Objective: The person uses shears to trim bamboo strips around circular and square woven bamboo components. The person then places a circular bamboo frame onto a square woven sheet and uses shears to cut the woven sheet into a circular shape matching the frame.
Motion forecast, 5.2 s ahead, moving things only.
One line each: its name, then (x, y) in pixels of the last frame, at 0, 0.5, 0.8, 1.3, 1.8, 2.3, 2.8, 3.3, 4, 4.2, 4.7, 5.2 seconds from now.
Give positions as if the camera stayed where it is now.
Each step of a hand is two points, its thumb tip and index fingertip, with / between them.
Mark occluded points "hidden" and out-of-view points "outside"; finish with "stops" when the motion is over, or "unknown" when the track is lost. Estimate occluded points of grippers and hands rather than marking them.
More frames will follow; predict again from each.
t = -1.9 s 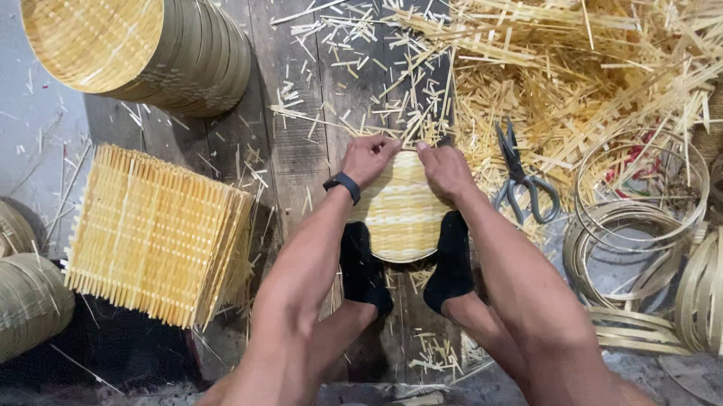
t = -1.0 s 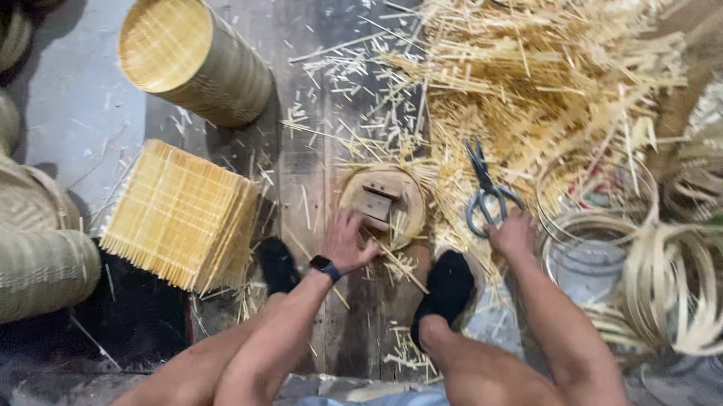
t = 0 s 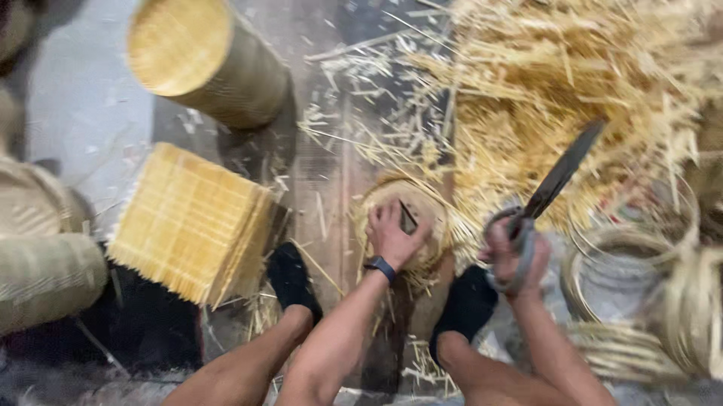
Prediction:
large metal shears: (529, 214) (483, 228) (462, 212) (476, 210) (461, 202) (466, 202) (456, 204) (449, 200) (455, 203) (471, 200) (465, 200) (456, 199)
left hand: (429, 228)/(394, 197) (429, 223)/(401, 193) (425, 225)/(404, 199) (423, 244)/(420, 210) (413, 259)/(425, 224) (429, 238)/(410, 189) (411, 266)/(433, 210) (427, 236)/(414, 200) (408, 254)/(428, 223) (418, 243)/(424, 206) (424, 243)/(401, 190) (405, 264)/(422, 208)
right hand: (506, 232)/(498, 235) (469, 240)/(494, 248) (472, 232)/(489, 220) (475, 224)/(504, 215) (467, 218)/(489, 207) (477, 214)/(494, 215) (474, 218)/(495, 214) (483, 215)/(483, 210) (470, 212)/(489, 205) (471, 216)/(497, 210) (482, 209)/(494, 204) (483, 206)/(485, 206)

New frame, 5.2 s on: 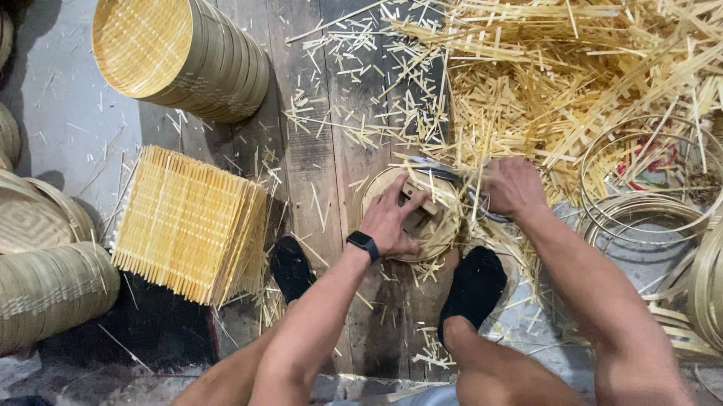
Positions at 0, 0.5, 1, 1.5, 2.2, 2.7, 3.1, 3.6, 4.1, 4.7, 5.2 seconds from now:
large metal shears: (465, 180) (526, 164) (550, 150) stops
round wooden mold with handle block: (411, 212) (412, 209) (439, 206) (437, 208) (425, 198) (430, 189) (452, 198) (436, 199) (464, 204) (429, 191) (402, 181)
round woven bamboo tray: (411, 213) (413, 209) (438, 200) (436, 201) (425, 190) (426, 176) (442, 176) (336, 154) (391, 172) (396, 174) (283, 28)
left hand: (416, 251)/(430, 192) (405, 164)/(396, 158) (438, 157)/(433, 154) (399, 195)/(400, 197) (401, 198)/(401, 197) (400, 203)/(395, 182) (419, 194)/(429, 171) (270, 169)/(285, 165) (325, 150)/(322, 142) (449, 203)/(437, 179) (279, 103)/(276, 92)
right hand: (498, 183)/(501, 182) (523, 210)/(539, 182) (473, 187)/(488, 198) (528, 181)/(517, 199) (470, 207)/(472, 215) (464, 184)/(485, 166) (458, 191)/(481, 165) (477, 198)/(463, 174) (486, 191)/(491, 183) (471, 227)/(474, 223) (482, 226)/(487, 225)

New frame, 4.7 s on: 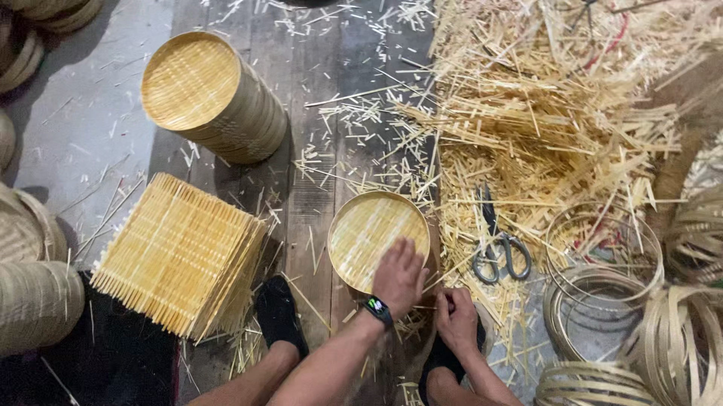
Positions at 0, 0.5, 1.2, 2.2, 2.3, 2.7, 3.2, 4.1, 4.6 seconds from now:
round wooden mold with handle block: (408, 260) (386, 248) (386, 248) (386, 248) (386, 248) (386, 248) (386, 248) hidden hidden
round woven bamboo tray: (378, 242) (302, 114) (208, 92) (205, 81) stops
square woven bamboo sheet: (173, 253) (173, 253) (173, 253) (182, 260) (181, 259) (187, 257) (247, 223) (391, 245) (385, 243)
left hand: (425, 272)/(417, 250) (296, 166)/(295, 157) (227, 138)/(234, 132) (224, 283)/(199, 273) (211, 273)/(180, 273) (143, 304)/(142, 308) (171, 249)/(156, 240) (350, 253)/(336, 244) (351, 250)/(322, 231)
right hand: (440, 298)/(442, 295) (448, 300)/(451, 300) (440, 293)/(444, 292) (447, 298)/(451, 297) (446, 296)/(451, 295) (446, 296)/(452, 295) (441, 290)/(444, 288) (435, 256)/(443, 251) (599, 310)/(605, 304)

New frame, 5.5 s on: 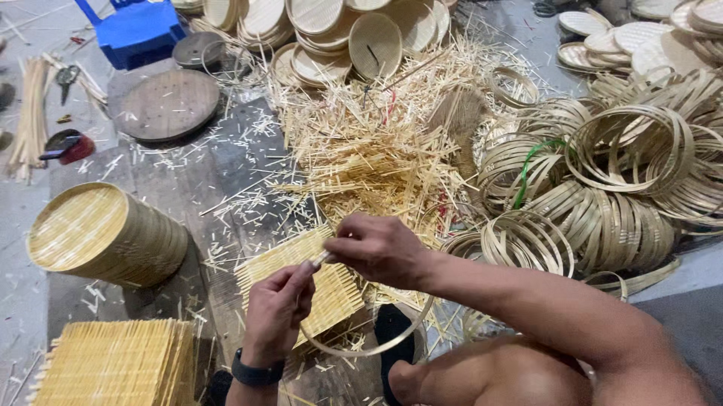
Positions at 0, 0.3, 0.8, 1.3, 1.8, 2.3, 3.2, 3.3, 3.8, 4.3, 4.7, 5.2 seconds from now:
square woven bamboo sheet: (303, 284) (303, 284) (303, 284) (303, 284) (303, 284) (303, 284) (303, 284) (303, 284) (303, 284) (303, 284) (301, 288) (296, 299)
circular bamboo frame ring: (364, 302) (345, 350) (338, 355) (267, 293) (291, 300) (293, 283) (309, 307) (309, 307) (309, 306) (304, 308) (312, 301) (305, 307)
left hand: (304, 269)/(314, 272) (257, 273)/(285, 303) (246, 282)/(263, 324) (187, 293)/(202, 300) (214, 289)/(223, 302) (230, 303)/(243, 298) (268, 328)/(263, 327) (268, 330)/(263, 329) (270, 331)/(265, 328) (266, 330)/(260, 329) (291, 271)/(293, 270) (287, 267)/(289, 274)
right hand: (327, 261)/(323, 250) (287, 302)/(295, 292) (268, 316)/(273, 310) (305, 264)/(315, 246) (329, 242)/(337, 264) (331, 255)/(334, 259) (338, 281)/(342, 276) (338, 281)/(343, 276) (339, 282)/(343, 278) (320, 302)/(327, 273) (307, 360)/(290, 321) (300, 263)/(316, 281)

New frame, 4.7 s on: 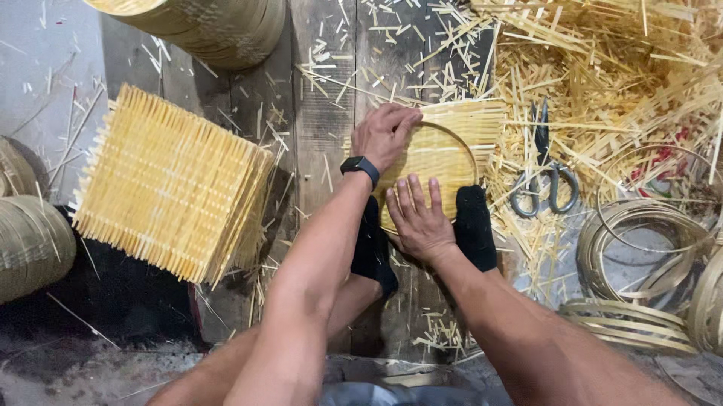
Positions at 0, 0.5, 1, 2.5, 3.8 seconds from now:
large metal shears: (543, 166) (543, 166) (543, 166) (515, 203) (483, 183)
square woven bamboo sheet: (427, 165) (412, 173) (418, 175) (450, 199) (450, 208)
left hand: (414, 120)/(415, 117) (410, 111)/(405, 117) (407, 123)/(389, 117) (440, 232)/(447, 167) (435, 242)/(446, 169)
right hand: (389, 233)/(389, 187) (430, 113)/(436, 145) (527, 111)/(521, 131) (510, 215)/(527, 200) (489, 200)/(510, 189)

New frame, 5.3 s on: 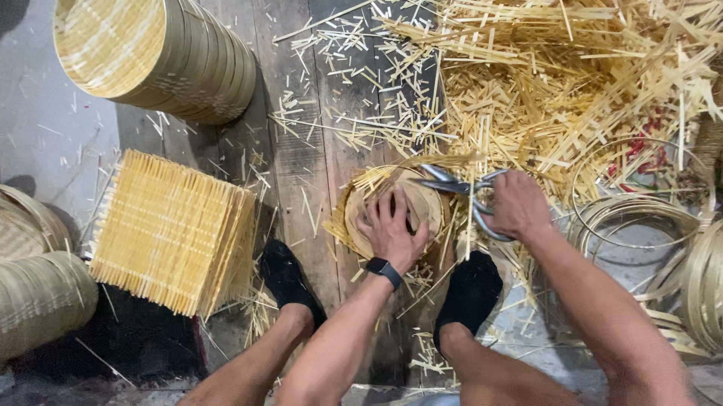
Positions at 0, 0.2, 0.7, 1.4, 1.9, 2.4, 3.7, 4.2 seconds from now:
large metal shears: (465, 189) (460, 187) (469, 193) (452, 188) (471, 195) (473, 190) (521, 168) (521, 168)
round wooden mold with handle block: (395, 214) (404, 214) (401, 219) (398, 216) (398, 219) (403, 219) (417, 234) (420, 232)
square woven bamboo sheet: (391, 214) (399, 214) (400, 215) (399, 213) (399, 217) (403, 219) (417, 234) (420, 232)
left hand: (429, 223)/(404, 186) (429, 238)/(420, 190) (414, 251)/(428, 208) (426, 227)/(373, 190) (415, 249)/(398, 185) (403, 257)/(420, 199) (391, 200)/(382, 193) (377, 237)/(374, 235)
right hand: (476, 204)/(501, 189) (475, 200)/(497, 190) (482, 205)/(500, 189) (460, 200)/(486, 189) (484, 206)/(500, 197) (482, 204)/(506, 192) (452, 208)/(458, 208) (467, 231)/(471, 232)

